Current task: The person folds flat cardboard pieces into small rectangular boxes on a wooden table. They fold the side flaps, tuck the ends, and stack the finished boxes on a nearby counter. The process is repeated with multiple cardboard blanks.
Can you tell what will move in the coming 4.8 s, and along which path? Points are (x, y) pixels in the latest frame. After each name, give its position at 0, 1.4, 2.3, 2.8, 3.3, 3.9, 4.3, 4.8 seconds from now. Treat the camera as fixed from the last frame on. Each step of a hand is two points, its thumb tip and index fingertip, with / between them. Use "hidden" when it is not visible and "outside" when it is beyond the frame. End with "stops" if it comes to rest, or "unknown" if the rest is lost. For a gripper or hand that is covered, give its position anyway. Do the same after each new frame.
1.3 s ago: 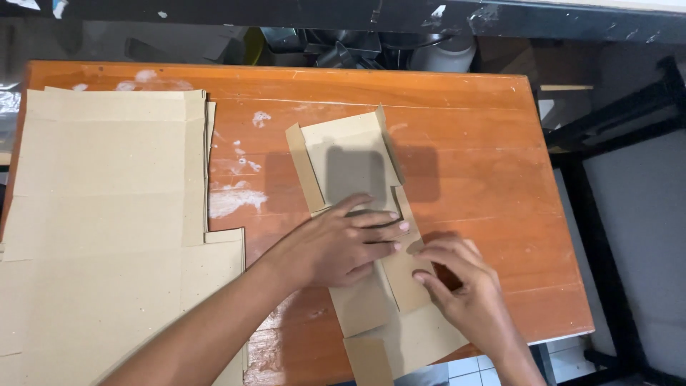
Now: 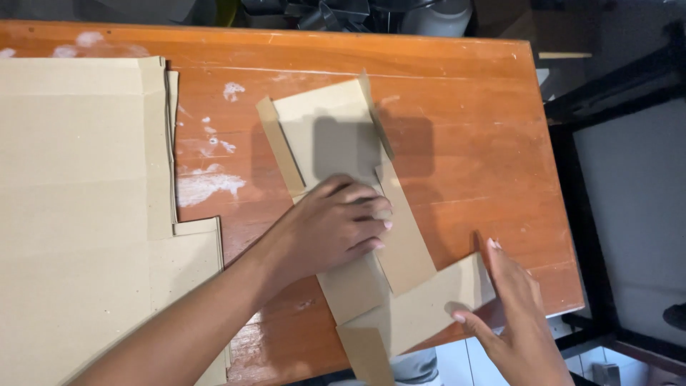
brown cardboard box blank: (359, 227) (343, 210) (371, 225) (371, 235) (374, 231) (369, 223) stops
left hand: (383, 234)/(378, 231) (389, 274)/(377, 228) (375, 332)/(391, 274) (361, 337)/(328, 300) (386, 384)/(347, 308) (372, 371)/(340, 305) (367, 373)/(344, 307) (322, 297)/(304, 272)
right hand: (454, 313)/(486, 242) (421, 265)/(480, 189) (483, 378)/(412, 256) (454, 321)/(404, 261) (508, 271)/(441, 256) (498, 269)/(456, 271) (474, 273)/(444, 259) (452, 270)/(425, 236)

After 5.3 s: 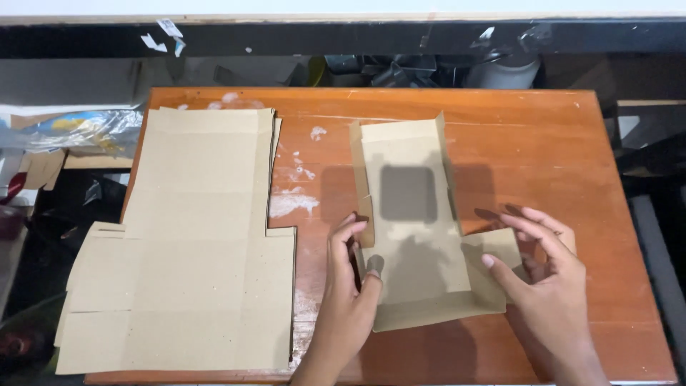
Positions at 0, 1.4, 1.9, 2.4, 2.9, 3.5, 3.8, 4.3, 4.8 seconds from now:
brown cardboard box blank: (415, 231) (438, 228) (426, 265) (417, 261) (419, 265) (424, 268) (422, 272) (422, 269) (431, 266)
left hand: (373, 270)/(366, 225) (380, 248)/(357, 212) (365, 259)/(367, 213) (369, 261)/(361, 223) (347, 252)/(357, 222) (355, 255)/(368, 226) (353, 253)/(368, 231) (360, 256)/(369, 233) (360, 252)/(371, 234)
right hand: (487, 259)/(502, 220) (478, 259)/(488, 232) (457, 232)/(443, 212) (473, 236)/(448, 206) (480, 252)/(489, 224) (493, 262)/(507, 209) (525, 323)/(511, 225) (513, 268)/(525, 281) (508, 276)/(545, 289)

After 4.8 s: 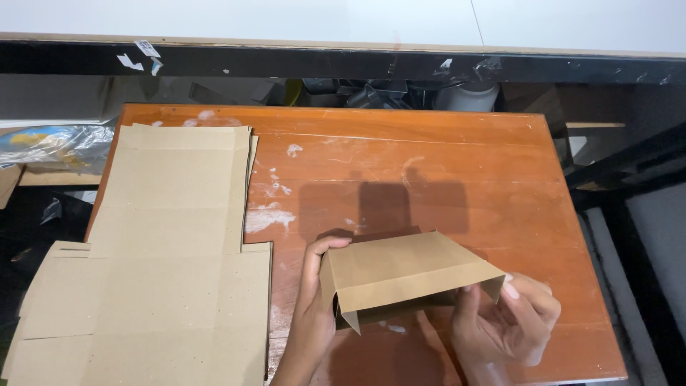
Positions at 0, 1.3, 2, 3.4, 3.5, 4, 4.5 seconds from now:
brown cardboard box blank: (405, 277) (403, 280) (407, 279) (410, 272) (413, 267) (417, 264) (406, 271)
left hand: (338, 265)/(348, 247) (346, 300)/(324, 223) (351, 260)/(349, 203) (377, 340)/(326, 233) (380, 328)/(322, 222) (387, 317)/(339, 226) (383, 333)/(342, 220)
right hand: (476, 284)/(507, 294) (496, 253)/(473, 266) (481, 243)/(491, 241) (470, 253)/(471, 232) (473, 256)/(470, 237) (479, 262)/(474, 244) (471, 280)/(477, 272)

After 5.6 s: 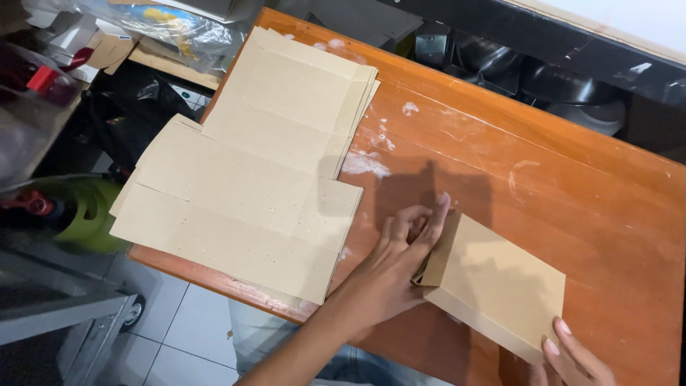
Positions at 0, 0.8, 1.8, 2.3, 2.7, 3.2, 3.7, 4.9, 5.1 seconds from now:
brown cardboard box blank: (493, 284) (488, 274) (488, 262) (495, 262) (494, 262) (501, 259) (511, 259) (510, 255) (522, 262)
left hand: (449, 294)/(446, 200) (427, 277)/(433, 231) (400, 256)/(429, 233) (443, 283)/(434, 228) (423, 271)/(435, 224) (431, 259)/(445, 242) (445, 270)/(479, 223) (446, 293)/(502, 206) (487, 298)/(476, 193)
right hand: (538, 353)/(553, 325) (521, 348)/(542, 325) (519, 333)/(523, 326) (529, 334)/(532, 321) (533, 327)/(527, 319) (516, 328)/(549, 304) (522, 332)/(550, 234) (506, 327)/(552, 215) (526, 333)/(570, 219)

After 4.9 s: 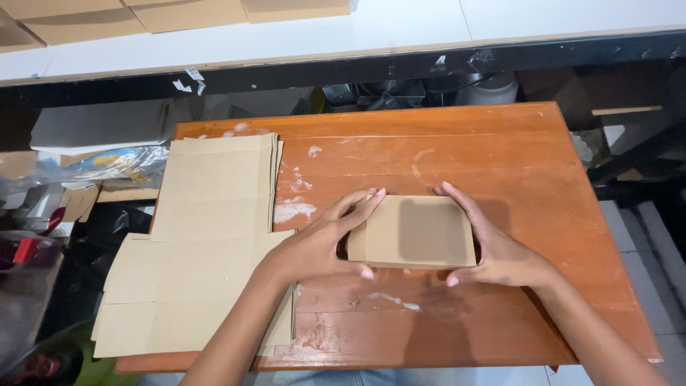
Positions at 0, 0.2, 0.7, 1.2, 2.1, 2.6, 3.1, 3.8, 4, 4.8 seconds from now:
left hand: (369, 284)/(383, 197) (392, 274)/(361, 195) (360, 264)/(359, 227) (366, 277)/(358, 257) (352, 269)/(345, 247) (364, 260)/(367, 251) (369, 274)/(356, 253) (405, 265)/(388, 191) (401, 275)/(385, 193) (398, 287)/(393, 200)
right hand: (440, 291)/(440, 186) (447, 289)/(450, 184) (447, 274)/(438, 205) (443, 268)/(440, 202) (446, 268)/(463, 185) (459, 272)/(466, 186) (473, 294)/(483, 185) (429, 270)/(436, 182) (452, 290)/(455, 170) (480, 289)/(505, 189)

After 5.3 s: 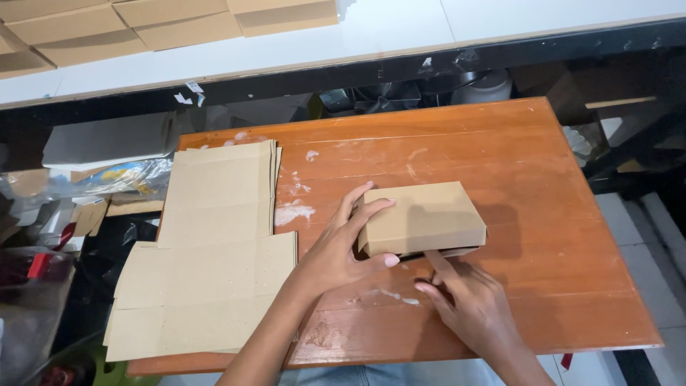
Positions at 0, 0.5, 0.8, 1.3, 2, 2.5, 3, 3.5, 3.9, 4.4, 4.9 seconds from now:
brown cardboard box blank: (421, 220) (424, 224) (426, 228) (429, 225) (430, 228) (430, 229) (431, 228) (432, 224) (432, 228) (432, 232) (432, 226)
left hand: (397, 260)/(394, 206) (385, 255)/(393, 218) (390, 268)/(396, 218) (397, 270)/(398, 219) (399, 270)/(399, 217) (397, 266)/(400, 218) (400, 269)/(401, 220) (405, 270)/(402, 218) (399, 270)/(406, 223) (401, 288)/(402, 213) (396, 260)/(388, 196)
right hand: (421, 286)/(426, 255) (419, 260)/(420, 268) (432, 277)/(446, 260) (484, 251)/(493, 218) (499, 245)/(494, 228) (483, 263)/(496, 232) (489, 256)/(491, 245) (478, 247)/(483, 252) (476, 249)/(489, 249) (487, 260)/(503, 239) (494, 249)/(495, 213)

